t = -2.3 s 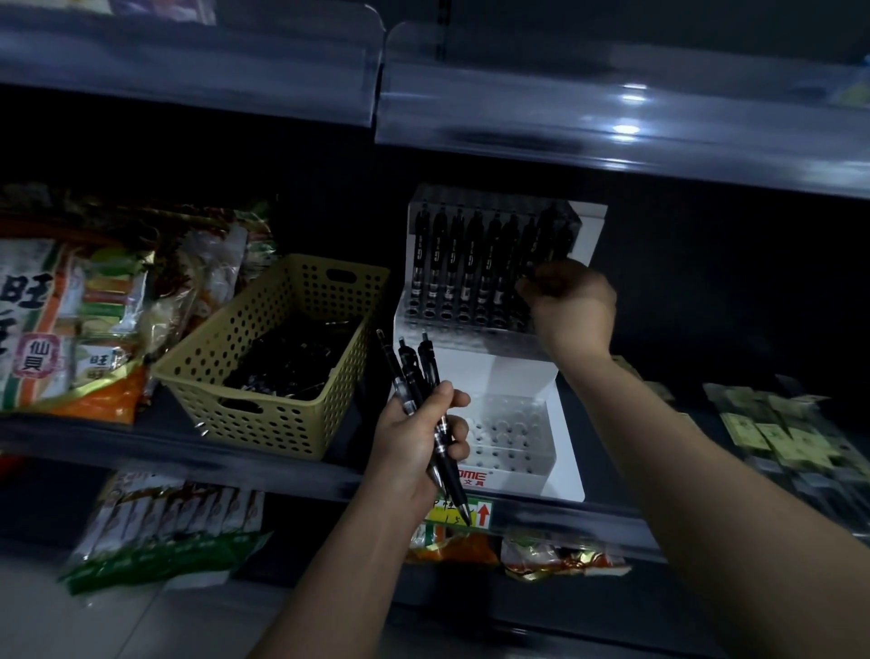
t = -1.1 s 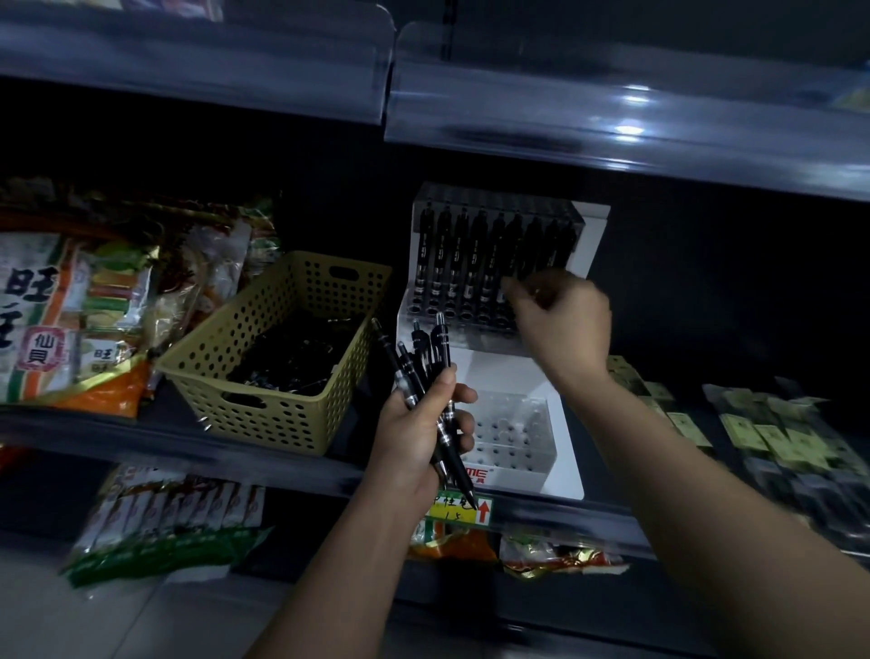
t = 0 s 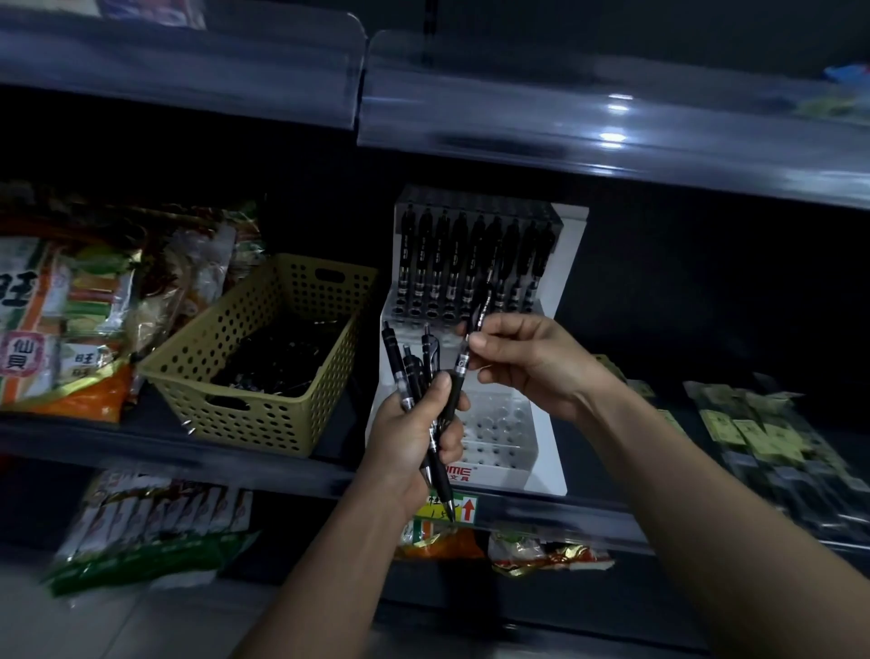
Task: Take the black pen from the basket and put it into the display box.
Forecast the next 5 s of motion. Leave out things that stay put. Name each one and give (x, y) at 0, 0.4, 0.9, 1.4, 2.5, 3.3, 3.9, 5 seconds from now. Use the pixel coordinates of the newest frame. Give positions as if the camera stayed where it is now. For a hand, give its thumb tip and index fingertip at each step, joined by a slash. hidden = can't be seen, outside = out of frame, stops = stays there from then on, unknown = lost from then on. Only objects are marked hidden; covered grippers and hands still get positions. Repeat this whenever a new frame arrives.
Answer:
bunch of black pens: (420, 408) (428, 412) (429, 411) (428, 409) (424, 410) (435, 415) (443, 410) (435, 404)
black pen: (466, 356) (551, 256) (545, 254) (527, 270) hidden hidden hidden hidden
black pen: hidden (442, 385) (443, 384) (443, 382) (458, 372) (581, 266) (560, 265) (541, 276)
left hand: (449, 375)/(459, 389) (448, 381)/(468, 380) (447, 382)/(456, 395) (447, 381)/(452, 390) (450, 380)/(466, 385) (444, 390)/(465, 416) (452, 388)/(465, 389) (448, 381)/(459, 382)
right hand: (470, 345)/(468, 339) (536, 268)/(545, 263) (536, 268)/(537, 261) (525, 279)/(532, 270) (461, 326)/(469, 334) (572, 265)/(579, 266) (554, 273)/(554, 269) (537, 286)/(547, 282)

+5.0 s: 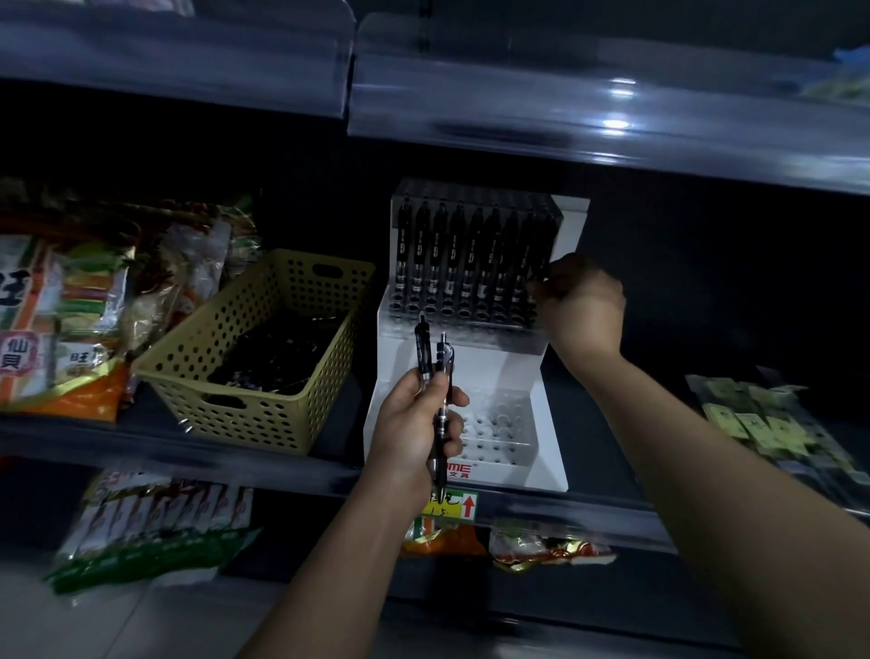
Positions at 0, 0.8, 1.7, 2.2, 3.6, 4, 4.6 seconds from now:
black pen: (442, 408) (431, 362) (426, 242) (406, 256) hidden hidden hidden
black pen: hidden (404, 384) (363, 386) (359, 384) (386, 325) (426, 252) (438, 225)
left hand: (447, 378)/(458, 379) (422, 368)/(436, 366) (375, 367)/(390, 363) (371, 366)/(387, 360) (385, 359)/(389, 359) (364, 349)/(368, 335) (316, 372)/(308, 393)
right hand: (537, 279)/(548, 275) (430, 326)/(440, 325) (406, 241)/(423, 247) (385, 256)/(405, 266) (366, 335)/(389, 339) (420, 241)/(440, 218) (430, 221)/(443, 202)

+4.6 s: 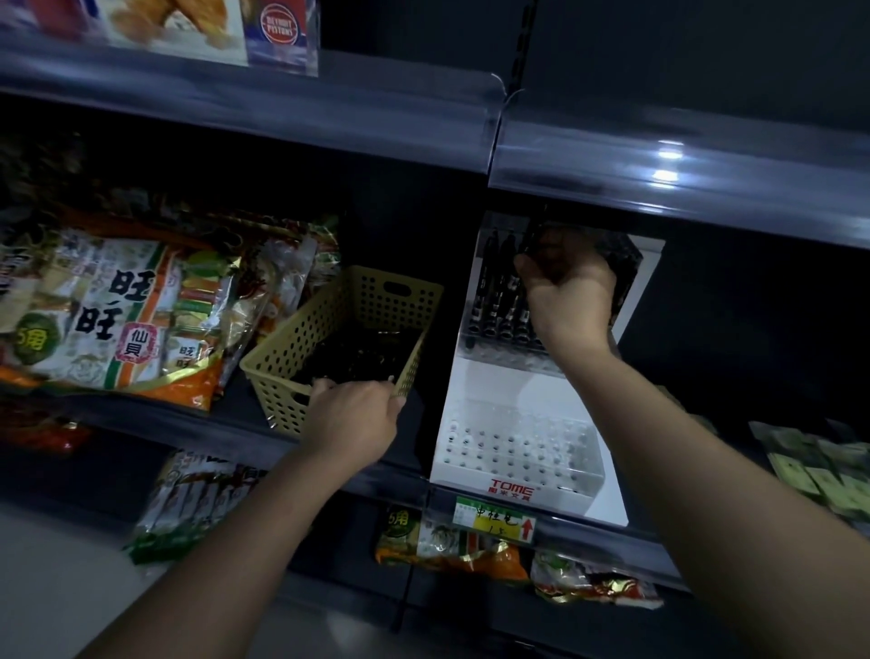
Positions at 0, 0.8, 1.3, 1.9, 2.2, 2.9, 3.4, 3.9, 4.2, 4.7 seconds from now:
yellow-green plastic basket: (345, 353) (345, 353) (342, 356) (335, 336) (332, 338) (330, 336) (333, 336) (342, 353) (346, 360) (342, 362)
bunch of black pens: hidden hidden hidden hidden hidden hidden (345, 351) (323, 299) (329, 290) (360, 276)
black pen: (526, 258) (505, 285) (491, 287) hidden hidden hidden hidden hidden hidden hidden
left hand: (398, 384)/(386, 403) (398, 382)/(388, 407) (386, 390)/(382, 419) (344, 404)/(366, 396) (366, 350)/(346, 338) (394, 365)/(368, 356) (367, 344)/(364, 337) (342, 253)/(320, 270) (347, 247)/(330, 257) (406, 270)/(380, 261)
right hand: (520, 254)/(532, 238) (504, 283)/(514, 268) (471, 292)/(488, 299) (393, 365)/(391, 359) (393, 365)/(394, 363) (391, 364)/(392, 356) (393, 358)/(393, 360) (406, 348)/(407, 364) (400, 359)/(400, 369) (432, 304)/(389, 306)

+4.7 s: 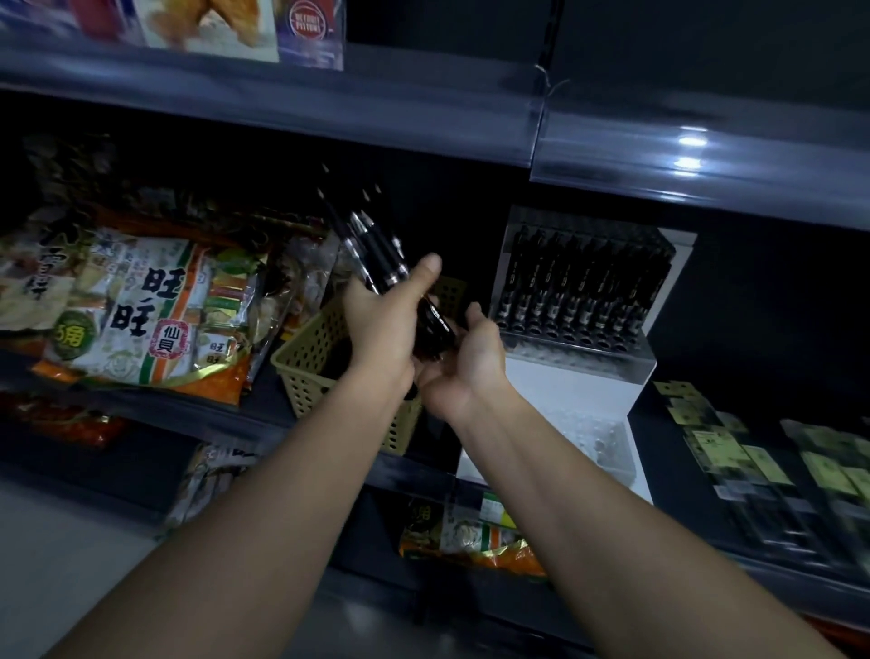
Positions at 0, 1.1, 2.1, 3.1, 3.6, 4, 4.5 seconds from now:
bunch of black pens: (390, 272) (452, 369) (459, 355) (487, 413) (480, 397) (489, 410) (490, 409)
black pen: hidden hidden hidden (530, 367) (542, 339) (611, 261) (575, 271)
left hand: (437, 266)/(411, 257) (429, 321)/(447, 317) (486, 330)/(491, 347) (510, 391)/(517, 393) (514, 387)/(509, 385) (510, 383)/(511, 388) (508, 383)/(512, 389)
right hand: (462, 299)/(419, 302) (453, 373)/(420, 387) (433, 403)/(436, 374) (533, 332)/(522, 327) (517, 365)/(537, 359) (573, 283)/(590, 274) (553, 283)/(568, 273)

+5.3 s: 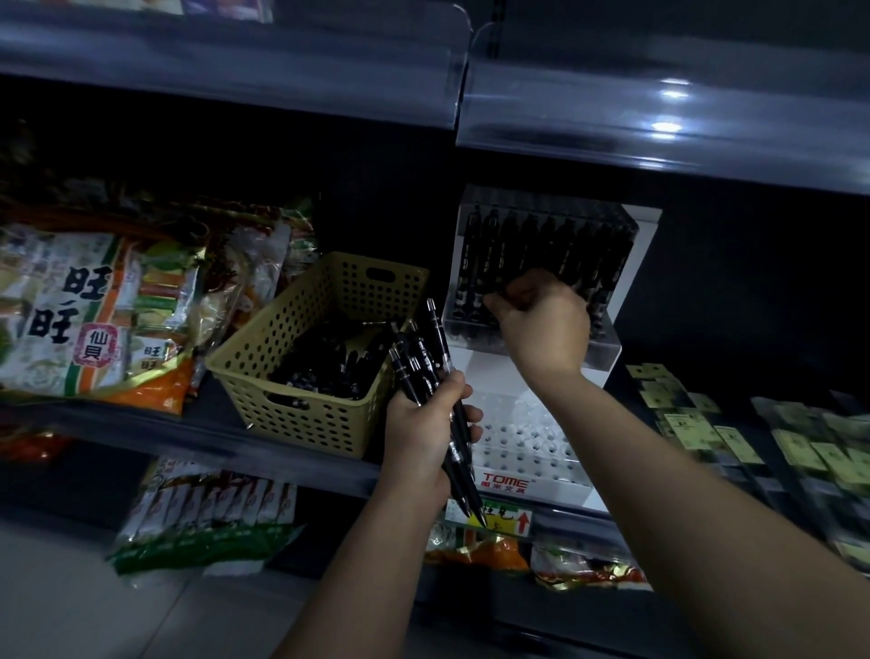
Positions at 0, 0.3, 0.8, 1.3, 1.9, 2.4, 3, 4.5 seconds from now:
bunch of black pens: (440, 405) (440, 405) (442, 409) (459, 423) (450, 414) (454, 415) (453, 412) (456, 402)
black pen: hidden hidden (460, 361) (495, 357) (527, 304) (575, 255) (527, 274) hidden
left hand: (462, 372)/(463, 378) (463, 373)/(464, 379) (474, 375)/(476, 374) (491, 379)/(497, 378) (482, 379)/(478, 377) (462, 355)/(479, 371) (474, 374)/(481, 378) (492, 362)/(495, 362)
right hand: (491, 289)/(507, 288) (487, 297)/(502, 293) (472, 309)/(478, 326) (492, 339)/(487, 346) (516, 299)/(529, 294) (550, 261)/(558, 262) (513, 286)/(536, 276) (483, 339)/(494, 326)

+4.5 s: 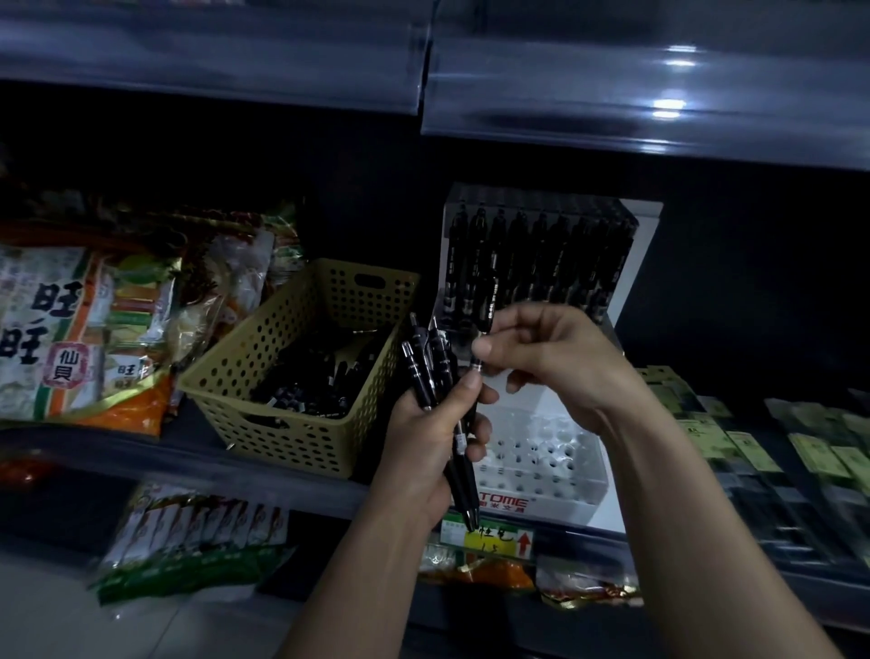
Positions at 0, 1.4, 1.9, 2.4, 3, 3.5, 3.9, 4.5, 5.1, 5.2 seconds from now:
black pen: (481, 347) (570, 258) (541, 285) (537, 286) hidden hidden hidden hidden hidden hidden
black pen: hidden hidden hidden hidden (476, 383) (504, 348) (638, 254) (585, 270) (562, 286) (563, 286)
left hand: (482, 374)/(486, 373) (473, 378)/(476, 383) (463, 374)/(469, 385) (467, 372)/(473, 379) (473, 366)/(477, 350) (481, 368)/(497, 366) (477, 378)/(488, 373) stops
right hand: (471, 350)/(483, 335) (544, 273)/(555, 269) (525, 294)/(543, 289) (520, 294)/(533, 289) (454, 352)/(475, 359) (493, 362)/(497, 344) (588, 270)/(625, 267) (554, 279)/(574, 262) (540, 295)/(561, 283) (541, 295)/(562, 283)

